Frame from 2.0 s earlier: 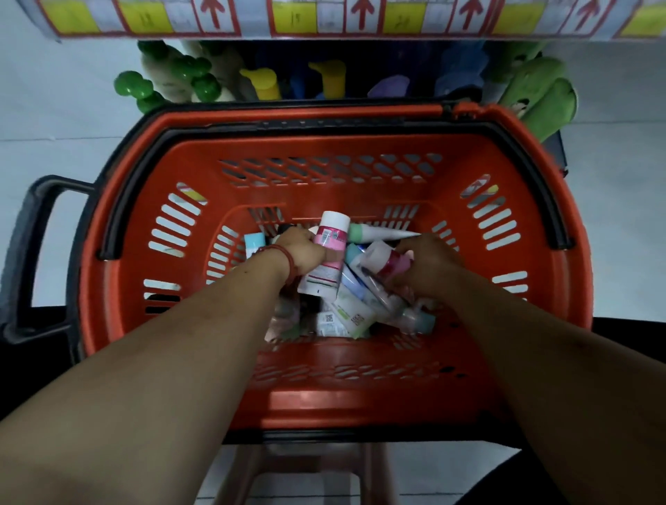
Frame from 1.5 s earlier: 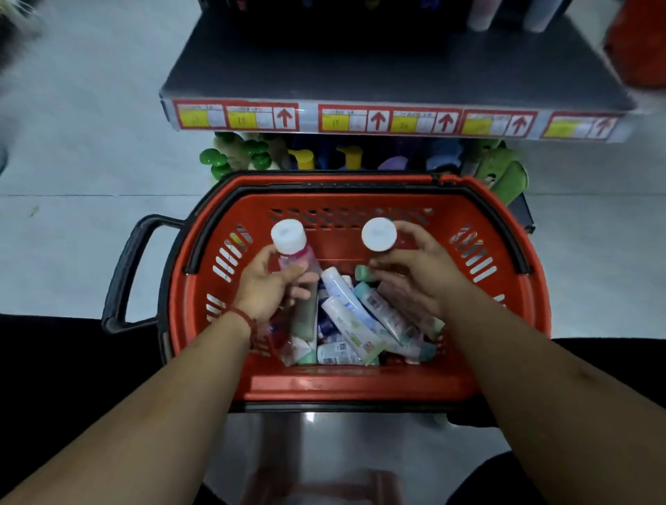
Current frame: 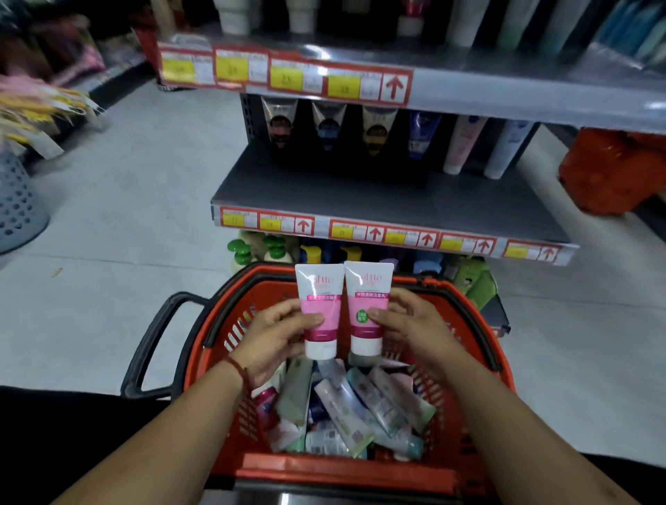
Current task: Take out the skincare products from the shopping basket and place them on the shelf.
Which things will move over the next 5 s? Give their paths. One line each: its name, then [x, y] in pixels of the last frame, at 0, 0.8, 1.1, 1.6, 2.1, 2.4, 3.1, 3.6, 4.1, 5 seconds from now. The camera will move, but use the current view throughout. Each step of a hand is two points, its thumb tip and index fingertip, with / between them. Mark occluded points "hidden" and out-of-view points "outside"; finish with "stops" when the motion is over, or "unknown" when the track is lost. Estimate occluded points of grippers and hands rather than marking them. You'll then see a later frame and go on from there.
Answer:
pink and white Softto tube: [321, 309] [348, 83] outside [365, 0] [372, 9] [378, 9] [419, 12] stops
pink and white Softto tube: [367, 306] outside outside outside outside outside outside outside hidden hidden
left hand: [320, 322]/[323, 309] [347, 64]/[348, 43] outside outside outside outside [432, 2]/outside [398, 4]/outside [340, 179]/[330, 116] [289, 405]/[294, 374]
right hand: [370, 312]/[371, 295] [457, 53]/[460, 28] outside outside outside outside [458, 18]/[459, 5] [455, 1]/outside [372, 188]/[384, 128] [345, 431]/[351, 396]

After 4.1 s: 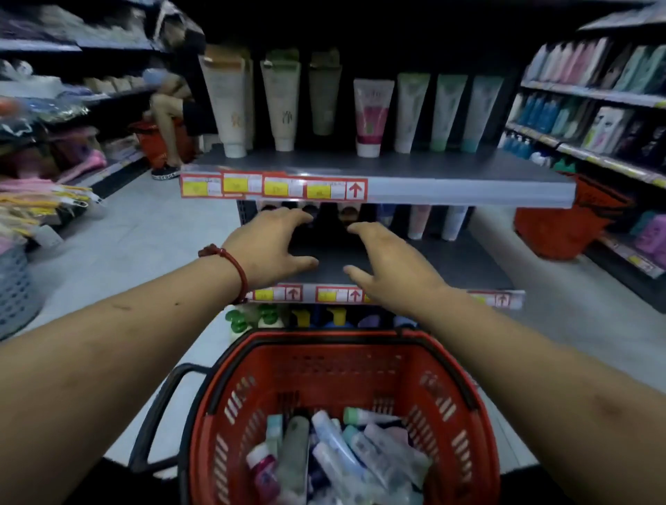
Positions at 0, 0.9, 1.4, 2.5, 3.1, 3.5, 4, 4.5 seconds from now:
green tube with black cap: [295, 453] [295, 453] [295, 453] [310, 433] [298, 400] [303, 421] [300, 384] [294, 339]
white and lime tube with white cap: [335, 471] [335, 471] [335, 471] [346, 491] [353, 457] [360, 417] [359, 380] [360, 325]
left hand: [320, 259]/[310, 214] [289, 471]/[292, 438] [277, 485]/[290, 462] [310, 433]/[316, 424] [300, 391]/[296, 391] [310, 400]/[314, 402] [304, 378]/[316, 384] [296, 354]/[302, 348]
right hand: [344, 265]/[349, 221] [344, 491]/[348, 454] [341, 473]/[344, 445] [325, 465]/[339, 442] [339, 444]/[345, 443] [353, 401]/[350, 408] [371, 358]/[366, 364] [375, 339]/[360, 335]

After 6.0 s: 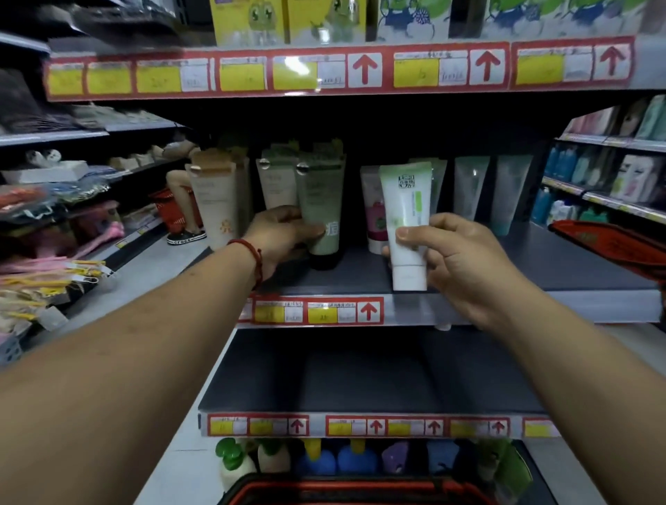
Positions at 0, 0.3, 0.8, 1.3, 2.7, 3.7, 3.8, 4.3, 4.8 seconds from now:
green tube with black cap: [322, 211] [323, 203] [325, 201] [325, 198] [325, 208] [325, 208] [325, 208] hidden hidden
white and lime tube with white cap: [407, 225] [409, 222] [404, 215] [412, 213] [432, 205] [432, 226] stops
left hand: [324, 231]/[319, 216] [343, 253]/[327, 227] [345, 238]/[319, 213] [346, 236]/[317, 227] [412, 240]/[403, 223] [315, 495]/[312, 431] outside/[309, 477] outside outside
right hand: [399, 236]/[403, 231] [399, 232]/[403, 225] [397, 226]/[399, 217] [404, 226]/[406, 216] [432, 219]/[443, 211] outside/[353, 452] outside/[354, 486] outside outside

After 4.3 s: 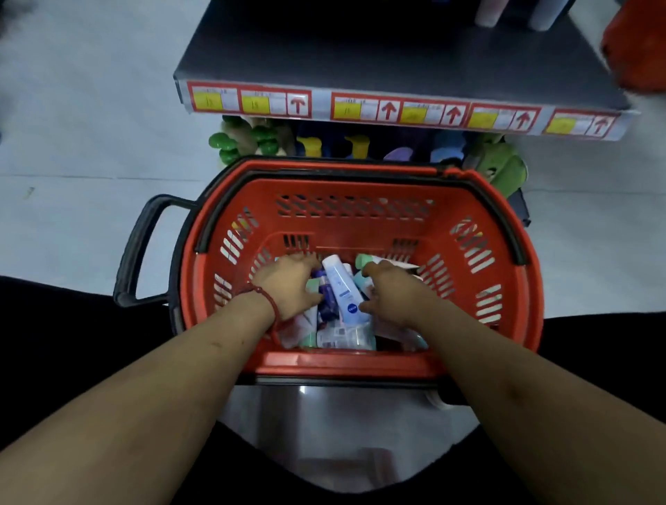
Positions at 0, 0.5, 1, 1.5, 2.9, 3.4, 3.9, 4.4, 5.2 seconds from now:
light blue Nivea tube: [346, 293] [346, 293] [350, 303] [319, 258] [294, 186] [325, 170] [369, 147] [520, 26] outside
white tube with teal cap: [365, 284] [365, 284] [374, 283] [393, 266] [395, 182] [412, 166] [461, 153] [612, 40] [651, 14]
left hand: [321, 294]/[319, 268] [316, 291]/[331, 275] [344, 271]/[349, 262] [318, 269]/[306, 266] [307, 219]/[308, 209] [335, 204]/[328, 186] [375, 185]/[367, 165] [515, 78]/[498, 62] [577, 26]/[567, 8]
right hand: [360, 308]/[368, 276] [375, 311]/[385, 297] [386, 302]/[389, 297] [399, 259]/[401, 261] [389, 202]/[379, 191] [403, 189]/[400, 172] [444, 181]/[443, 161] [573, 85]/[579, 60] [616, 44]/[622, 29]

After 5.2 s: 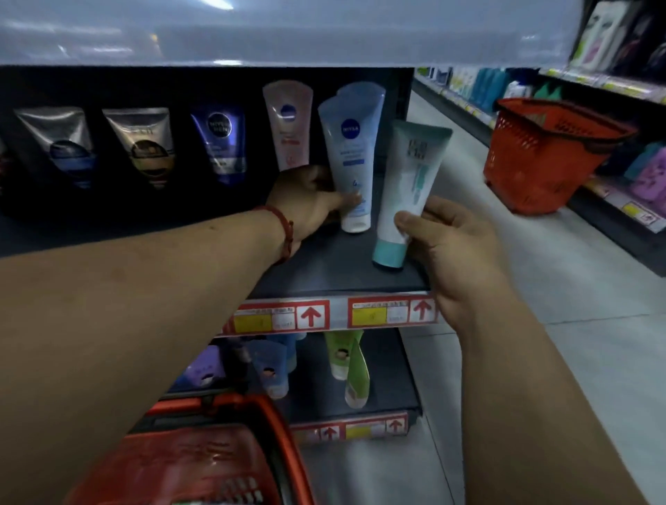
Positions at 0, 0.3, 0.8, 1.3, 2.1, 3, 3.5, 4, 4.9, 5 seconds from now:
light blue Nivea tube: [351, 161] [361, 157] [361, 154] [361, 155] hidden hidden hidden [335, 173] stops
white tube with teal cap: [409, 193] [426, 184] [414, 184] [401, 185] hidden outside outside outside stops
left hand: [361, 201]/[350, 183] [367, 191]/[356, 169] [367, 187]/[355, 173] [356, 195]/[340, 174] [114, 144]/[184, 104] outside outside outside outside outside
right hand: [397, 220]/[401, 203] [411, 208]/[417, 190] [399, 209]/[408, 189] [387, 214]/[395, 191] [245, 138]/[265, 11] outside outside outside outside outside

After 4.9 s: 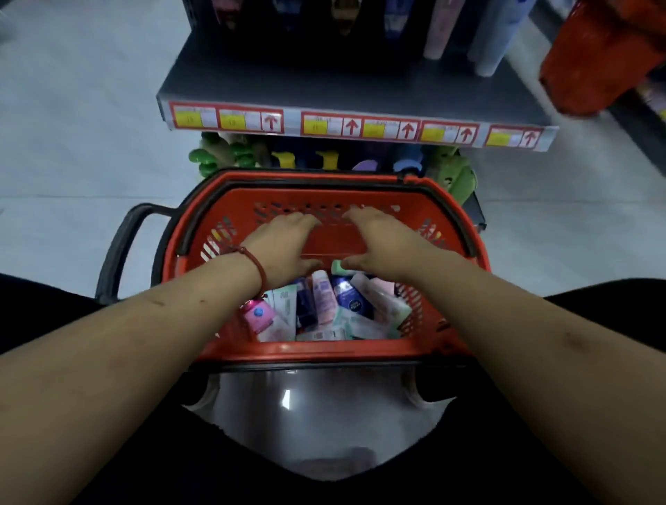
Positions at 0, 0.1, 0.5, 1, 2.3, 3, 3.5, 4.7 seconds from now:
white tube with mint green cap: [343, 268] [343, 268] [343, 268] [362, 262] [320, 217] [274, 178] [332, 55] outside
white and lime tube with white cap: [381, 299] [381, 299] [381, 299] [369, 290] [366, 229] [363, 189] [408, 69] outside
left hand: [320, 265]/[317, 223] [317, 277]/[310, 239] [320, 284]/[319, 260] [347, 262]/[334, 264] [317, 251]/[313, 251] [283, 218]/[288, 214] [340, 123]/[337, 101] outside
right hand: [341, 263]/[345, 218] [348, 280]/[349, 238] [379, 298]/[381, 272] [371, 289]/[377, 281] [364, 213]/[370, 220] [371, 194]/[357, 195] [398, 95]/[402, 78] outside

